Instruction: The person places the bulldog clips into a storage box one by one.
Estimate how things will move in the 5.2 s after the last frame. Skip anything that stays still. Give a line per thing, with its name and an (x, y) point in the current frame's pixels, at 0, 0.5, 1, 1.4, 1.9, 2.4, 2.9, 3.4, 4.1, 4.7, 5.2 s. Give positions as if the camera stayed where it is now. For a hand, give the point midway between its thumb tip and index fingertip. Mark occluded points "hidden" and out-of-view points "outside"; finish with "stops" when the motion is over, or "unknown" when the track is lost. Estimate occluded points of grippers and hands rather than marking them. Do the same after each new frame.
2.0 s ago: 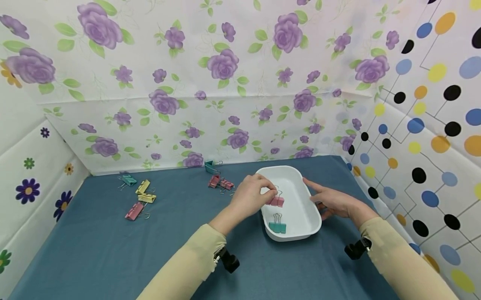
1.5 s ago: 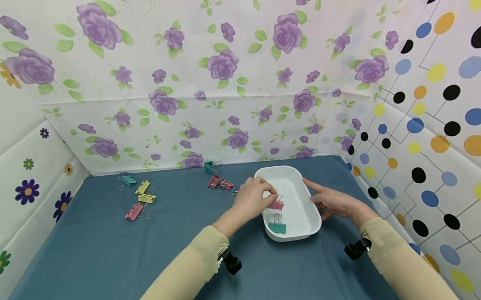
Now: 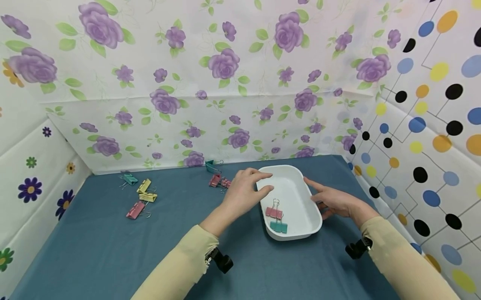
left hand: (269, 181) (262, 177) (252, 175) (243, 174) (232, 173) (220, 170) (214, 170) (211, 173) (212, 176) stops

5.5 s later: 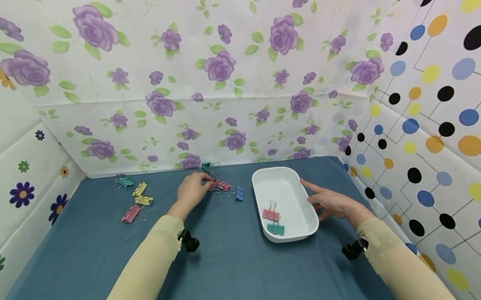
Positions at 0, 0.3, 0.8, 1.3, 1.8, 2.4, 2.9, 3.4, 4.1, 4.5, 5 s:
pink bulldog clip: (213, 184) (213, 186) (209, 186) (205, 185) (202, 184) (206, 181) (208, 180) (211, 179) (220, 179) (225, 179) (231, 180)
left hand: (211, 181) (210, 181) (208, 181) (203, 179) (201, 178) (204, 178) (206, 177) (209, 176) (218, 176) (222, 177) (228, 177)

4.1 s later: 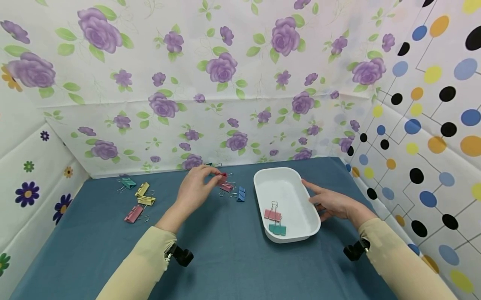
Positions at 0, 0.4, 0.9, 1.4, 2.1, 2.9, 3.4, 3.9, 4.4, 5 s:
pink bulldog clip: (222, 179) (226, 179) (233, 181) (238, 181) (249, 183) (260, 186) (264, 186) (266, 187) stops
left hand: (219, 176) (224, 177) (230, 178) (236, 179) (246, 181) (257, 183) (261, 184) (262, 184) stops

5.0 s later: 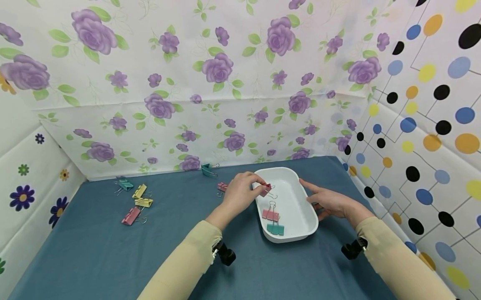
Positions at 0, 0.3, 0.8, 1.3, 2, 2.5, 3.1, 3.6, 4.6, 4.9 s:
pink bulldog clip: (265, 190) (266, 191) (266, 200) stops
left hand: (262, 185) (263, 186) (263, 182) (260, 181) (254, 179) (248, 177) (238, 179) (226, 179) (196, 183) (183, 184)

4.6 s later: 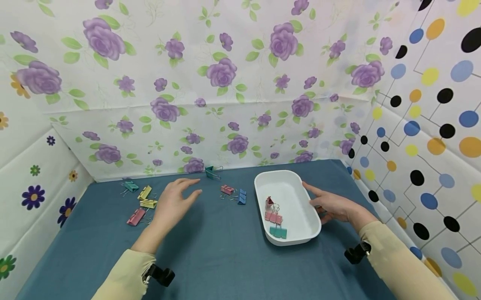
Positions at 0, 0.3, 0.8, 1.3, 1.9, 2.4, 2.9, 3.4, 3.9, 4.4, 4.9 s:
left hand: (200, 185) (187, 185) (169, 184) (157, 183) (144, 182) (142, 185) (145, 189) stops

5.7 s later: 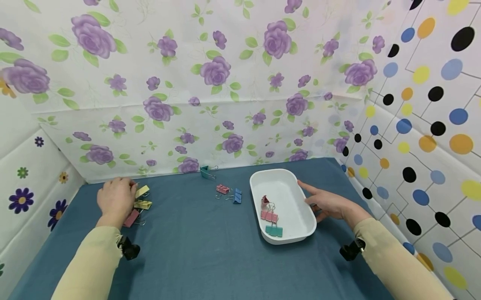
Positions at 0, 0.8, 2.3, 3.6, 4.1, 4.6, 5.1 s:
yellow bulldog clip: (142, 191) (148, 185) (168, 179) (194, 179) (202, 180) (215, 183) (227, 186)
left hand: (136, 186) (142, 180) (161, 175) (186, 174) (195, 175) (208, 178) (221, 180)

